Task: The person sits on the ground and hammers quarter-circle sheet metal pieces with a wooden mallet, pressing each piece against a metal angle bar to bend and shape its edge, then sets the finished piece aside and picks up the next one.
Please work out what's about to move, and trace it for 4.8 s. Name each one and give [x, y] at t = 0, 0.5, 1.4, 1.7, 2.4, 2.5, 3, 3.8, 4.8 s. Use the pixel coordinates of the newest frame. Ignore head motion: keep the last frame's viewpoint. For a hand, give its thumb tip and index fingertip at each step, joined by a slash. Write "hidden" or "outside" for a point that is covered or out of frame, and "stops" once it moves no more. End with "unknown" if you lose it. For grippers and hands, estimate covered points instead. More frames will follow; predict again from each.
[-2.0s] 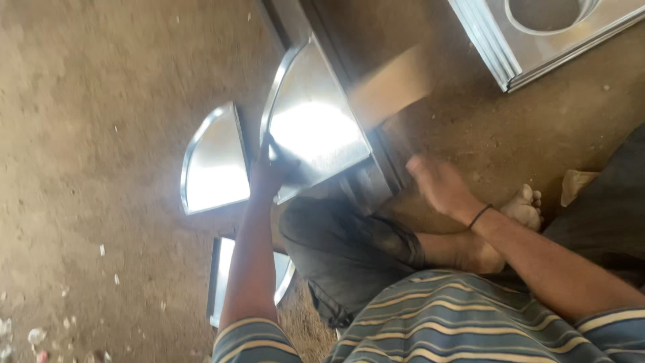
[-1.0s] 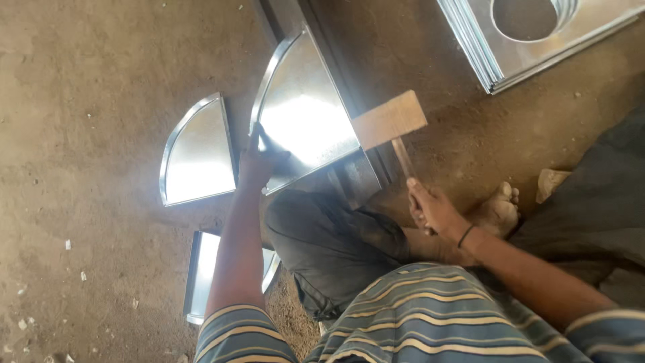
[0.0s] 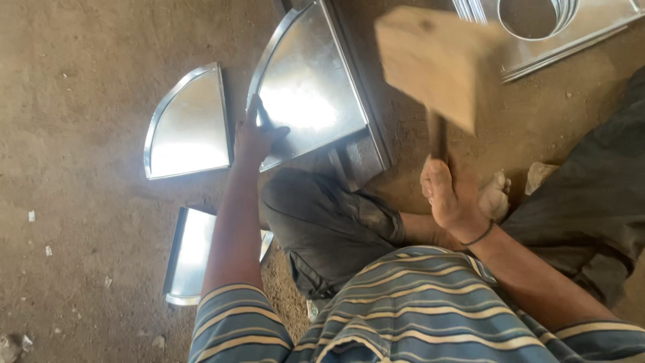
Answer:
wooden mallet: [438, 66] [391, 28] [468, 127] [470, 132] [465, 131] [465, 130] [464, 130] [466, 132] [434, 142]
quarter-circle sheet metal piece: [304, 93] [307, 95] [300, 97] [266, 92] [207, 134] [206, 135] [188, 130] stops
quarter-circle sheet metal piece: [198, 254] [198, 254] [198, 254] [198, 254] [198, 254] [198, 254] [198, 254] [198, 254] [185, 249]
left hand: [286, 131]/[251, 95] [288, 133]/[254, 95] [264, 115]/[253, 129] [230, 124]/[232, 137] [248, 158]/[214, 137] [247, 165]/[217, 137] [217, 154]/[207, 150] [244, 161]/[226, 152] [198, 249]/[207, 250]
right hand: [423, 155]/[422, 176] [420, 122]/[419, 145] [455, 195]/[461, 208] [453, 190]/[458, 202] [450, 188]/[454, 200] [449, 189]/[453, 201] [447, 188]/[452, 200] [449, 189]/[453, 199] [431, 179]/[435, 186]

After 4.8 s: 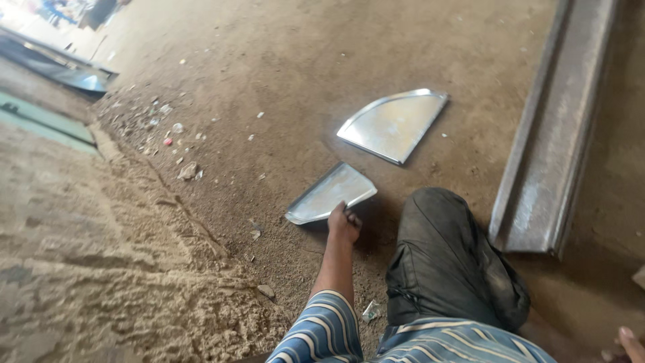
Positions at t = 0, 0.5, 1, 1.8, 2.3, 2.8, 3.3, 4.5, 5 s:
wooden mallet: [640, 276] hidden hidden outside [634, 225] [634, 181] stops
quarter-circle sheet metal piece: [333, 195] [488, 150] [534, 168] [481, 183] [497, 191] [486, 197] [518, 213] [553, 137] [553, 142]
left hand: [340, 202]/[345, 207] [462, 180]/[472, 182] [492, 200]/[496, 197] [459, 214]/[467, 202] [448, 223]/[464, 209] [444, 225]/[457, 217] [438, 232]/[450, 230] [559, 139]/[546, 117] [556, 146]/[542, 132]

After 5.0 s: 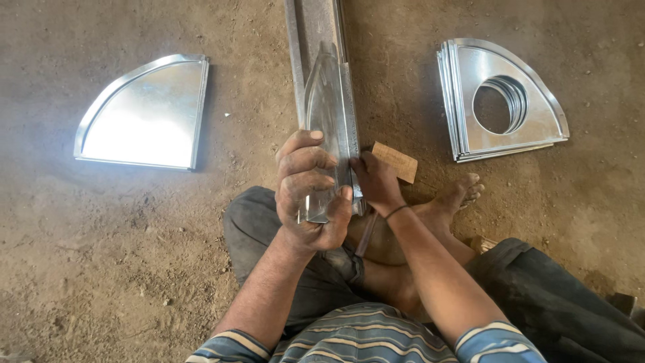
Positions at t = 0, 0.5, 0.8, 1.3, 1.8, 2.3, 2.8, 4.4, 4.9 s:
wooden mallet: [395, 162] [395, 162] [395, 162] [431, 160] [404, 183] [449, 174] [501, 176] [580, 267] [464, 190]
quarter-circle sheet metal piece: [329, 131] [333, 133] [345, 141] [346, 143] [350, 149] [357, 141] [352, 149] [400, 243] [374, 191]
left hand: [344, 186]/[326, 182] [349, 190]/[334, 186] [349, 193]/[333, 187] [350, 195]/[337, 188] [350, 195]/[338, 189] [348, 191]/[331, 183] [341, 185]/[319, 174] [397, 266]/[373, 239] [361, 218]/[349, 204]
right hand: [354, 161]/[359, 170] [358, 180]/[364, 183] [375, 184]/[381, 181] [400, 238]/[401, 240] [404, 252]/[403, 249] [431, 241]/[419, 258] [431, 235]/[417, 251] [433, 257]/[416, 259] [422, 160]/[417, 164]

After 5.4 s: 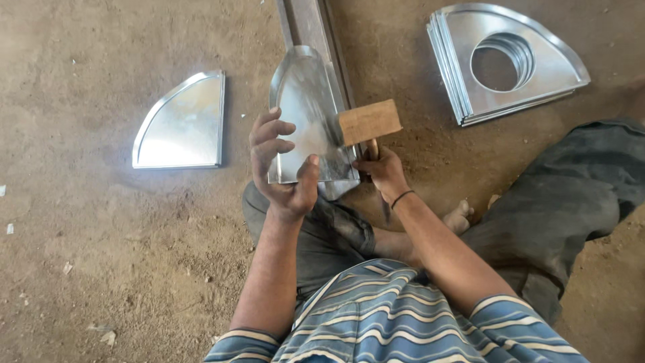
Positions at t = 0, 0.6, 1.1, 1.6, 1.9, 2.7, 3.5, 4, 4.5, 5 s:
wooden mallet: [369, 123] [363, 120] [365, 121] [363, 123] [364, 126] [347, 26] [363, 46] [387, 41] [517, 16] [399, 48]
quarter-circle sheet metal piece: [310, 119] [297, 128] [299, 134] [295, 136] [297, 139] [283, 135] [296, 136] [304, 133] stops
left hand: [313, 152]/[290, 141] [236, 52]/[276, 73] [253, 46]/[265, 73] [259, 52]/[266, 77] [261, 53]/[266, 81] [267, 51]/[267, 81] [279, 54]/[280, 82] [285, 59]/[283, 85] [288, 57]/[287, 86] [291, 61]/[288, 90]
right hand: [354, 161]/[362, 159] [350, 158]/[361, 160] [348, 157]/[357, 158] [347, 159]/[356, 162] [350, 162]/[357, 165] [365, 119]/[362, 129] [366, 122]/[368, 136] [391, 116]/[387, 134] [436, 104]/[417, 122] [395, 117]/[387, 135]

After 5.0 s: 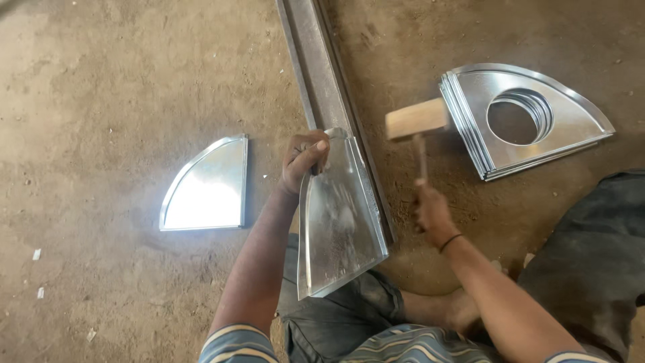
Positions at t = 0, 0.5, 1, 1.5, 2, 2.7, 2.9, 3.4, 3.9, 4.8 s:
wooden mallet: [417, 119] [382, 141] [382, 144] [440, 146] [406, 134] [593, 222] [456, 219] [530, 180] [623, 289] [607, 206]
quarter-circle sheet metal piece: [339, 214] [340, 208] [337, 214] [333, 231] [340, 231] [341, 231] [342, 233] [339, 226] stops
left hand: [320, 150]/[317, 171] [306, 136]/[322, 150] [367, 295]/[293, 245] [336, 269]/[302, 257] [333, 274]/[300, 263] [337, 274]/[302, 263] [335, 274]/[298, 262] [329, 267]/[295, 254] stops
right hand: [419, 181]/[411, 199] [376, 211]/[391, 216] [373, 214]/[388, 220] [451, 238]/[443, 250] [417, 222]/[418, 233] [494, 291]/[476, 285] [433, 285]/[433, 295] [473, 265]/[473, 266] [526, 303]/[510, 292] [507, 274]/[487, 280]

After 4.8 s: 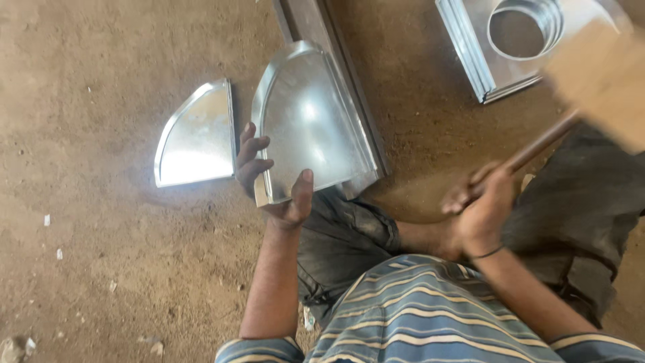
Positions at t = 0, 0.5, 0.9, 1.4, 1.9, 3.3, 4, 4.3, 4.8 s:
wooden mallet: [603, 86] [414, 130] [454, 115] [591, 73] [404, 103] [450, 112] [400, 126] [404, 110] [425, 48]
quarter-circle sheet metal piece: [310, 125] [308, 122] [308, 122] [312, 115] [314, 118] [300, 121] [297, 123] [295, 114] [297, 111]
left hand: [304, 172]/[267, 161] [302, 167]/[264, 156] [306, 164]/[269, 150] [309, 161]/[271, 148] [308, 160]/[272, 148] [308, 162]/[274, 145] [310, 157]/[278, 142] [309, 155]/[274, 139] [306, 159]/[271, 146]
right hand: [493, 175]/[474, 185] [431, 196]/[425, 211] [442, 196]/[433, 214] [476, 152]/[455, 161] [419, 174]/[416, 193] [446, 196]/[443, 215] [420, 195]/[426, 210] [419, 177]/[423, 196] [434, 121]/[426, 138]

